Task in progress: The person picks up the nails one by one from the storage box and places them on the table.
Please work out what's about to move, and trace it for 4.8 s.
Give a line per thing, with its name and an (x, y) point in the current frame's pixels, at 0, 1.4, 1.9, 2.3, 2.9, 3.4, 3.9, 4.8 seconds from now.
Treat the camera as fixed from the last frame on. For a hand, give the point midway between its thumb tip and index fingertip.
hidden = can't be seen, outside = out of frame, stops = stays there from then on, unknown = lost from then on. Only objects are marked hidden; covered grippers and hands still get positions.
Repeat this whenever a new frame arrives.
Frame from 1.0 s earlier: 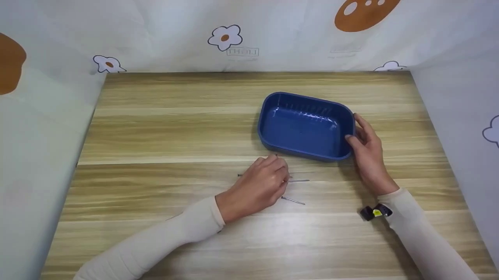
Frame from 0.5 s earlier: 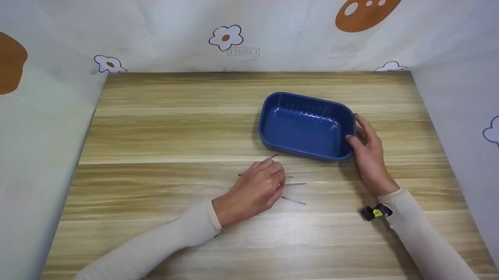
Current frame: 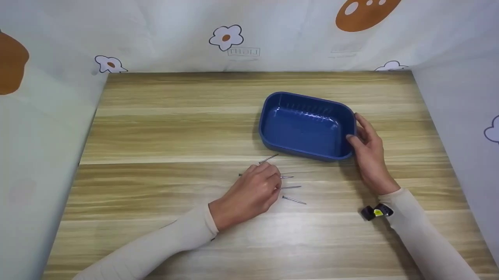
thin metal nail: (290, 187) (276, 192) (272, 196) (270, 198) stops
left hand: (274, 191) (262, 195) (257, 198) (257, 200) (254, 201) (257, 200) stops

